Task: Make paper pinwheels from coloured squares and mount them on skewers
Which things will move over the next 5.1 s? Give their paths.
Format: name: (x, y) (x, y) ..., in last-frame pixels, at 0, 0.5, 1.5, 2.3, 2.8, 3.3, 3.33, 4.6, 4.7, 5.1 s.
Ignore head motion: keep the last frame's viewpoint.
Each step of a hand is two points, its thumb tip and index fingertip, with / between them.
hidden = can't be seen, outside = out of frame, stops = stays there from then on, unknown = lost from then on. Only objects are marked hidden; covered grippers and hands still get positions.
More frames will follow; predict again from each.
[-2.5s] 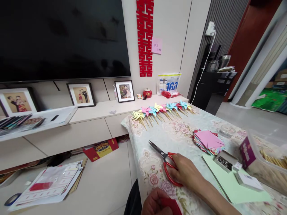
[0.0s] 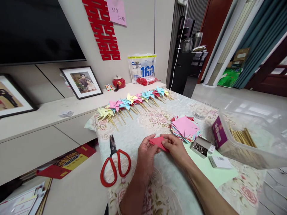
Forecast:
red paper square: (158, 142) (157, 143) (158, 145) (163, 138) (161, 141) (165, 143) (165, 143) (159, 148) (160, 148) (159, 146)
left hand: (160, 144)/(156, 135) (158, 146)/(156, 137) (154, 139)/(156, 142) (166, 144)/(161, 136) (152, 138)/(155, 134) (155, 139)/(154, 136) (155, 139)/(154, 136) (158, 141)/(150, 135) (158, 141)/(151, 134) (163, 143)/(162, 140)
right hand: (161, 141)/(160, 137) (161, 142)/(158, 137) (163, 141)/(158, 135) (164, 137)/(164, 134) (164, 141)/(163, 131) (165, 145)/(162, 132) (165, 145)/(162, 132) (161, 147)/(158, 140) (161, 147)/(159, 139) (161, 145)/(160, 137)

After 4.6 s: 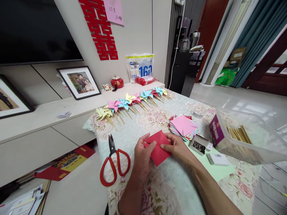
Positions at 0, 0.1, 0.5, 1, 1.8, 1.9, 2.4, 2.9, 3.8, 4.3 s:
red paper square: (158, 147) (159, 146) (158, 145) (157, 142) (161, 147) (160, 146) (157, 145) (156, 142) (158, 134) (152, 138)
left hand: (157, 140)/(149, 134) (157, 140)/(150, 134) (162, 142)/(161, 139) (159, 140)/(159, 136) (162, 142)/(161, 139) (162, 143)/(161, 140) (159, 141)/(157, 138) (159, 140)/(157, 136) (155, 138)/(156, 135) (154, 138)/(151, 136)
right hand: (160, 146)/(157, 139) (160, 145)/(158, 138) (160, 143)/(159, 136) (160, 145)/(158, 135) (165, 138)/(166, 126) (164, 138)/(164, 127) (167, 133)/(165, 131) (163, 139)/(164, 131) (161, 137)/(162, 130) (155, 142)/(156, 135)

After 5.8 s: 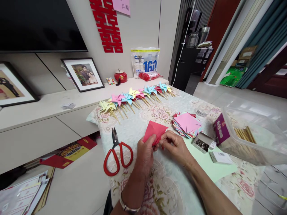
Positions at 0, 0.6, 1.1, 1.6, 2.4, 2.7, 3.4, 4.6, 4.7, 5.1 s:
red paper square: (155, 133) (158, 133) (157, 133) (162, 138) (165, 142) (165, 135) (161, 134) (155, 135) stops
left hand: (158, 135)/(156, 137) (159, 136)/(159, 140) (160, 136)/(159, 139) (162, 138)/(159, 143) (166, 142)/(164, 144) (166, 139)/(165, 137) (162, 140)/(160, 137) (157, 136)/(157, 134) stops
right hand: (160, 141)/(160, 145) (163, 142)/(163, 144) (163, 142)/(163, 144) (174, 128)/(174, 122) (169, 144)/(162, 130) (168, 139)/(165, 128) (164, 139)/(163, 128) (164, 142)/(162, 142) stops

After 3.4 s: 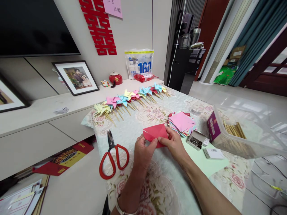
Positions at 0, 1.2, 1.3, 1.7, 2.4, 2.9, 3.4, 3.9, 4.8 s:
red paper square: (156, 134) (150, 135) (150, 136) (151, 136) stops
left hand: (157, 140)/(155, 137) (152, 137)/(152, 135) (153, 137)/(152, 135) (153, 137)/(152, 135) (154, 137)/(154, 135) (155, 139)/(155, 138) (156, 140)/(156, 137) stops
right hand: (158, 139)/(157, 129) (159, 141)/(156, 142) (159, 142)/(156, 142) (159, 142)/(155, 142) (158, 141)/(154, 142) (157, 143)/(158, 147) (160, 143)/(159, 145) stops

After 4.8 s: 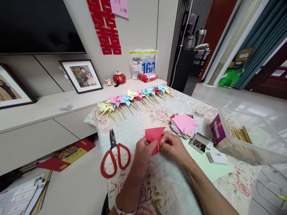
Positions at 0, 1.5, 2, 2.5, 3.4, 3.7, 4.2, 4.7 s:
red paper square: (155, 137) (162, 149) (166, 140) (164, 137) (162, 142) (162, 142) stops
left hand: (160, 141)/(159, 138) (160, 152)/(158, 153) (159, 129)/(161, 134) (168, 137)/(165, 133) (166, 140)/(164, 139) stops
right hand: (163, 145)/(163, 146) (166, 150)/(157, 131) (168, 140)/(166, 122) (166, 137)/(167, 122) (163, 137)/(163, 138) (163, 136)/(165, 139) (165, 136)/(165, 135) (171, 130)/(171, 123)

